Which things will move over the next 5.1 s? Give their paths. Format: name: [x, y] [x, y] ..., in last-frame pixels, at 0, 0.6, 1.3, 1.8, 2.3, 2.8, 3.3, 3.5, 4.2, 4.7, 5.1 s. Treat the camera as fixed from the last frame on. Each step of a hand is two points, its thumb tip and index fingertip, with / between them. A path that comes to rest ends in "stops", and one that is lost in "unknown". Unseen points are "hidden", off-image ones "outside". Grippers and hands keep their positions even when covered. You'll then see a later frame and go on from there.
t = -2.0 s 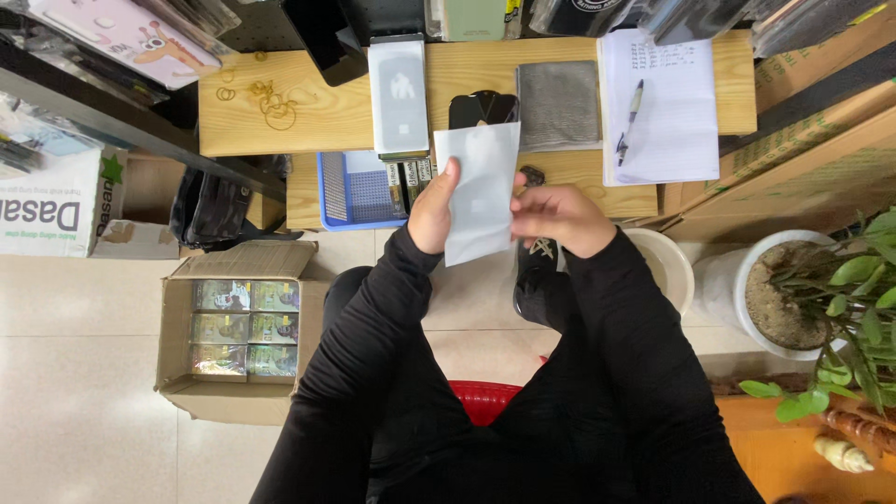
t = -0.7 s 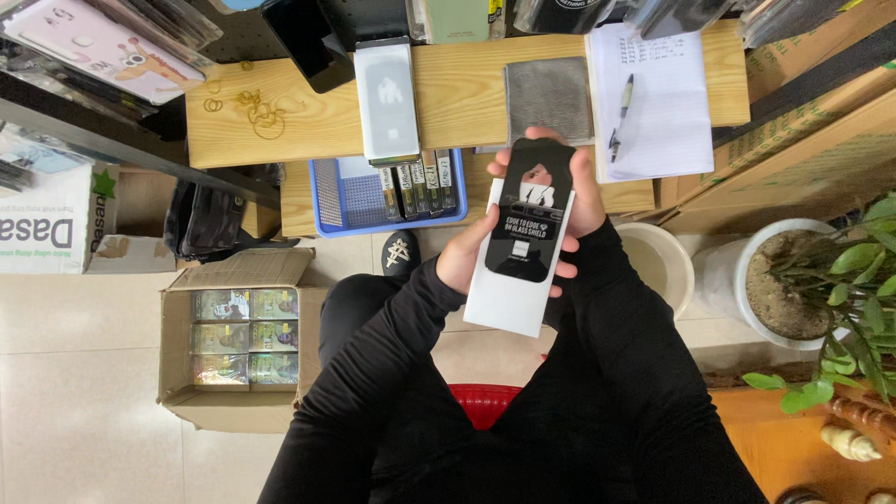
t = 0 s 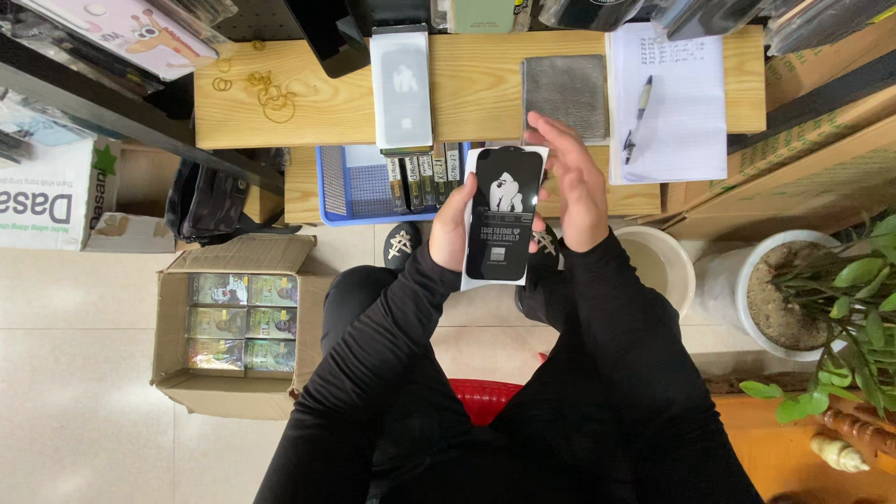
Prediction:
black glass screen protector: [504, 213] [491, 202] [449, 171] [494, 206] [447, 166] [446, 167] [491, 210] [491, 206] [464, 179] [492, 200] [508, 228]
white translucent sleeve: [490, 283] [461, 214] [440, 246] [469, 164] [415, 178] [429, 244] [468, 166] [464, 161] [435, 180] [463, 274] [497, 175]
left hand: [471, 171]/[539, 196] [460, 166]/[507, 163] [412, 135]/[474, 134] [467, 169]/[497, 168] [404, 130]/[473, 130] [406, 134]/[467, 128] [479, 173]/[528, 194] [472, 170]/[523, 188] [424, 131]/[501, 148] [470, 165]/[518, 171] [498, 201]/[534, 206]
right hand: [578, 178]/[540, 130] [503, 233]/[490, 165] [479, 288]/[445, 230] [506, 230]/[498, 161] [445, 294]/[420, 247] [467, 286]/[436, 244] [537, 212]/[516, 160] [536, 216]/[534, 145] [459, 308]/[426, 264] [492, 260]/[464, 208] [529, 232]/[514, 167]

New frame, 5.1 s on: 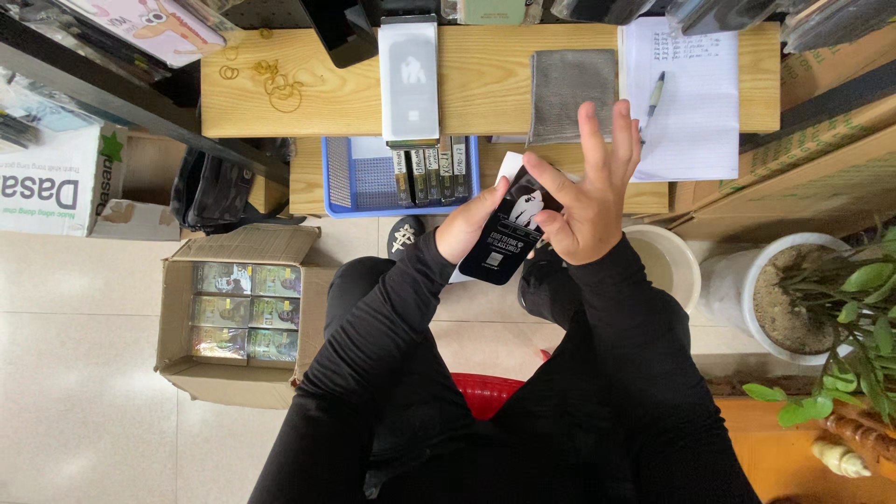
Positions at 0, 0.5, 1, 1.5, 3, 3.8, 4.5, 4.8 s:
black glass screen protector: [514, 224] [507, 213] [502, 196] [463, 165] [439, 152] [431, 150] [489, 200] [508, 228]
white translucent sleeve: [504, 171] [496, 161] [469, 156] [422, 124] [456, 214] [442, 216] [470, 193] [499, 197]
left hand: [505, 196]/[541, 203] [498, 182]/[542, 178] [481, 163]/[526, 168] [419, 132]/[460, 127] [387, 126]/[446, 99] [377, 118]/[436, 101] [484, 154]/[493, 118] [538, 213]/[540, 153]
right hand: [536, 229]/[522, 162] [523, 219]/[520, 151] [528, 206]/[546, 133] [519, 217]/[499, 158] [471, 281]/[445, 225] [497, 260]/[474, 201] [513, 243]/[481, 189] [547, 208]/[521, 155]

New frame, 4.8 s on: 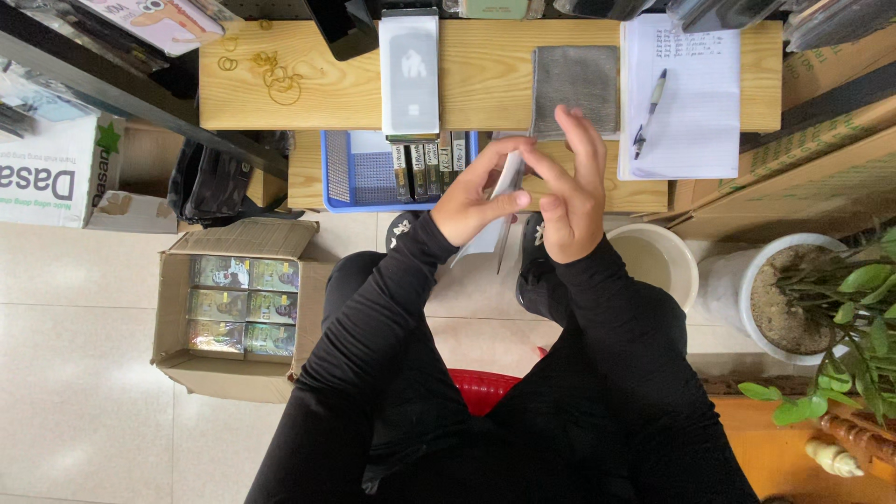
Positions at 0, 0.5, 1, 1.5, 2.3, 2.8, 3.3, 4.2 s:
black glass screen protector: [508, 224] [499, 187] [574, 150] [576, 161] [573, 151] [568, 155] stops
white translucent sleeve: [500, 193] [480, 182] [474, 168] [480, 184] [490, 183] stops
left hand: [538, 209]/[541, 149] [514, 169]/[478, 109] [478, 147]/[484, 113] [483, 155]/[505, 109] [493, 159]/[522, 119] [494, 171]/[516, 129] [503, 169]/[523, 126] [495, 159]/[522, 128]
right hand: [548, 205]/[522, 151] [492, 207]/[511, 142] [606, 160]/[560, 118] [617, 174]/[553, 141] [613, 159]/[568, 130] [610, 162]/[567, 132] [602, 160]/[561, 128] [603, 158]/[557, 130]

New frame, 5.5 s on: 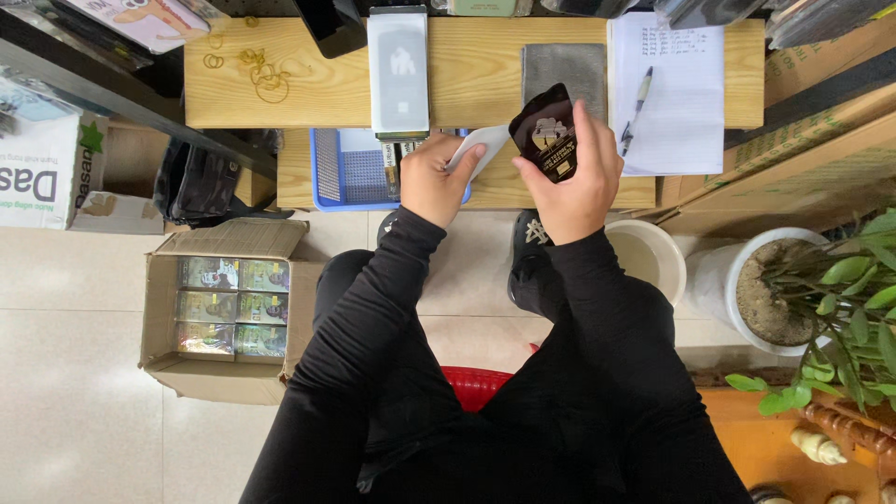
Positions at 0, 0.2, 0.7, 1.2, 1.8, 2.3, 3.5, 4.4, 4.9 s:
black glass screen protector: [547, 133] [567, 133] [594, 138] [590, 137] [510, 144] hidden hidden hidden hidden
white translucent sleeve: [477, 151] [479, 149] [472, 162] [475, 165] [502, 173] [502, 166] [513, 152] [509, 141] [504, 142]
left hand: [479, 153]/[477, 155] [483, 155]/[481, 158] [475, 166]/[490, 154] [482, 174]/[500, 161] [512, 169]/[511, 166] [501, 158]/[496, 142] [505, 163]/[471, 148] [463, 139]/[466, 129] [447, 134]/[454, 109]
right hand: [518, 164]/[579, 108] [529, 164]/[609, 101] [616, 140]/[669, 101] [600, 133]/[661, 103] [518, 180]/[557, 118] [539, 155]/[534, 162] [505, 166]/[558, 151] [545, 148]/[551, 136] [533, 152]/[541, 143]

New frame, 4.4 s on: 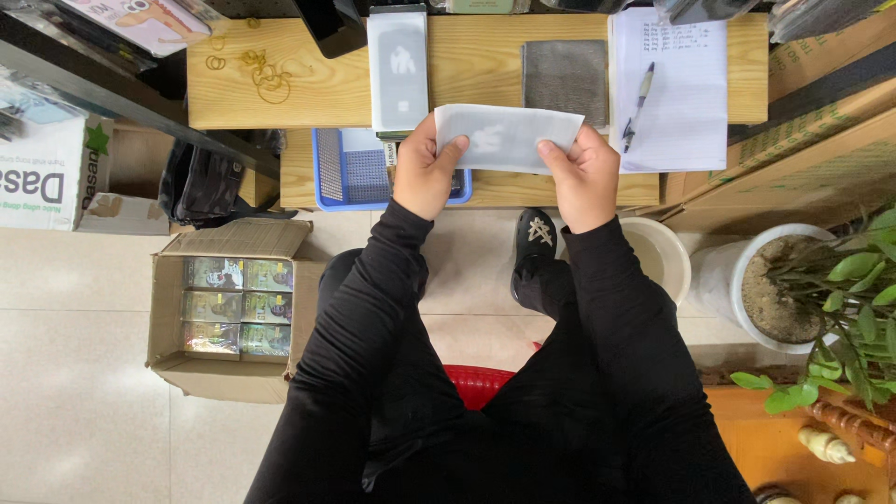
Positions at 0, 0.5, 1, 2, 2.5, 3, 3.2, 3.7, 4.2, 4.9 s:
white translucent sleeve: [507, 139] [502, 140] [508, 142] [498, 133] [464, 103] [397, 70] [397, 62] hidden hidden hidden
stack of white-sleeved screen protectors: [399, 71] [399, 71] [399, 71] [399, 71] [399, 71] [399, 71] [395, 72] [389, 65] [486, 94] [483, 75]
left hand: [461, 138]/[464, 127] [445, 133]/[452, 107] [501, 160]/[463, 139] [461, 134]/[464, 130] [457, 126]/[450, 118] [399, 101]/[379, 87] [437, 113]/[384, 73] [421, 120]/[382, 72] [503, 157]/[462, 99] [471, 84]/[446, 45]
right hand: [543, 145]/[549, 133] [532, 149]/[539, 140] [514, 155]/[539, 147] [549, 148]/[546, 148] [471, 187]/[465, 156] [477, 226]/[472, 189] [474, 226]/[469, 190] [477, 230]/[471, 193] [498, 132]/[498, 121] [495, 98]/[509, 72]

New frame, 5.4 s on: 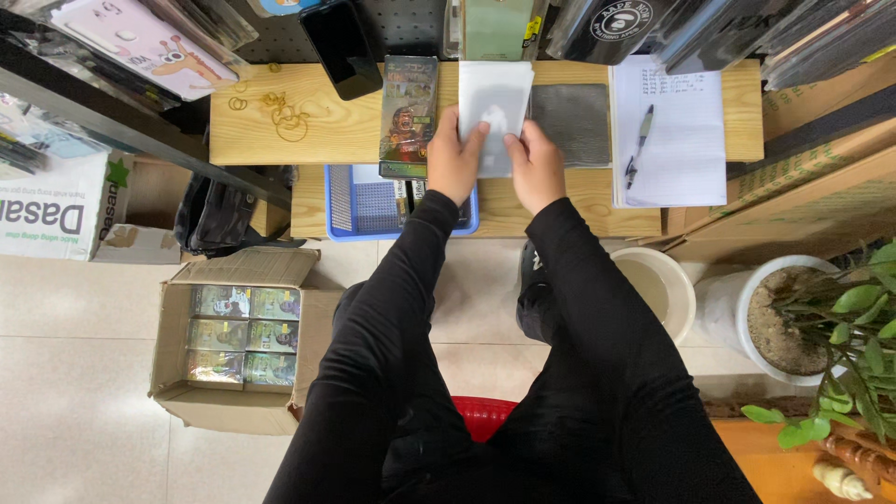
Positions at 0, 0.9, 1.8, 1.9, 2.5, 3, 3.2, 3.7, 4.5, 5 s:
stack of white-sleeved screen protectors: [493, 119] [446, 182] [504, 190] [512, 187] [513, 180] [520, 175] [515, 171] [520, 161] [498, 111] [496, 117]
left hand: [485, 129]/[474, 117] [431, 187]/[475, 158] [482, 203]/[490, 177] [484, 198]/[491, 176] [481, 188]/[488, 168] [484, 177]/[491, 172] [480, 168]/[483, 166] [505, 172]/[506, 163] [491, 130]/[484, 94] [485, 124]/[483, 105]
right hand: [509, 142]/[509, 137] [537, 161]/[542, 148] [536, 192]/[538, 186] [548, 185]/[553, 180] [546, 180]/[545, 176] [557, 174]/[553, 161] [555, 171]/[556, 158] [524, 170]/[530, 161] [496, 128]/[520, 95] [499, 135]/[510, 121]

